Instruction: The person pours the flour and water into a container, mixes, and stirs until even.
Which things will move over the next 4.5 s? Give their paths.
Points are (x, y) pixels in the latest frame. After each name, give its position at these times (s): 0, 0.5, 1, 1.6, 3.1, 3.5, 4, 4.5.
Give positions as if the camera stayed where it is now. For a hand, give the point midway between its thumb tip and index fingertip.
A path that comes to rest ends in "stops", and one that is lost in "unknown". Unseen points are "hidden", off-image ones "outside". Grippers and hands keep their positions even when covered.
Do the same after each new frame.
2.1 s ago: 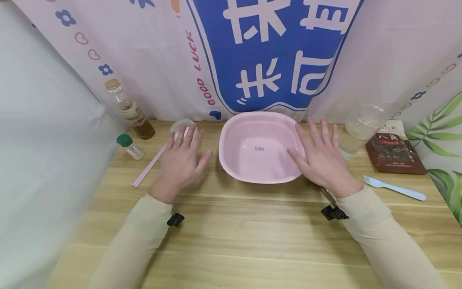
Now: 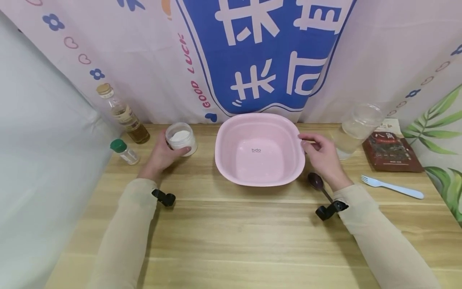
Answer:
small clear jar of flour: (181, 139) (181, 139) (180, 137) (187, 138) (217, 132) (221, 132) (225, 133) (229, 135)
left hand: (174, 138) (174, 138) (174, 135) (181, 137) (211, 134) (216, 133) (220, 136) (225, 136)

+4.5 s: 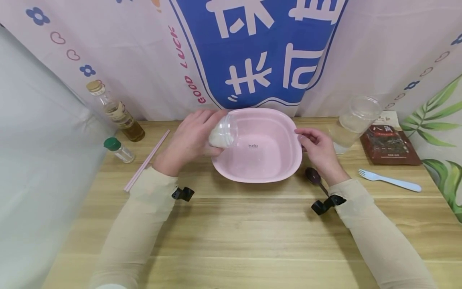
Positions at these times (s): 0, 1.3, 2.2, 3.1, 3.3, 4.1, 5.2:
small clear jar of flour: (223, 132) (231, 132) (235, 135) (238, 137) stops
left hand: (220, 133) (230, 134) (235, 137) (237, 138) stops

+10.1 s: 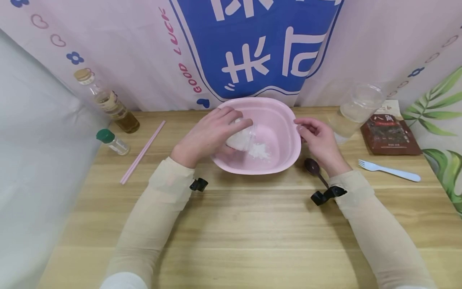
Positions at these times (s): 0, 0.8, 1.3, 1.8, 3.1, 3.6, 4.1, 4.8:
small clear jar of flour: (240, 136) (238, 135) (240, 136) (240, 136) (239, 137) (232, 130) (218, 124) (180, 129)
left hand: (241, 139) (238, 137) (240, 138) (239, 138) (240, 139) (227, 130) (211, 124) (175, 126)

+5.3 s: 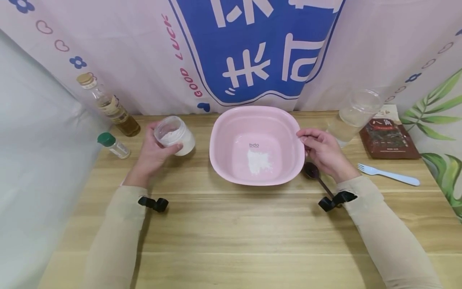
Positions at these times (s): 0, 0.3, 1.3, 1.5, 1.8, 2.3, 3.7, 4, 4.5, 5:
tall clear water jar: (354, 116) (354, 116) (354, 116) (354, 116) (354, 116) (354, 116) (353, 119) (352, 120) (357, 124) (347, 133)
left hand: (167, 135) (166, 136) (163, 134) (172, 136) (182, 140) (196, 144) (211, 144) stops
right hand: (291, 137) (292, 137) (298, 137) (305, 137) (319, 138) (339, 140) (344, 115) (343, 115) (345, 119) (335, 130)

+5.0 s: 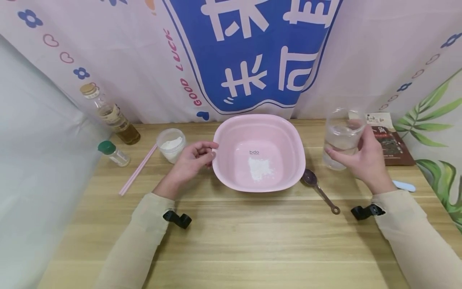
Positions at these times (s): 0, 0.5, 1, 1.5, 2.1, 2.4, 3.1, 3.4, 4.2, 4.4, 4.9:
tall clear water jar: (342, 139) (332, 140) (321, 142) (317, 145) (316, 147) stops
right hand: (331, 137) (324, 141) (316, 146) (314, 148) stops

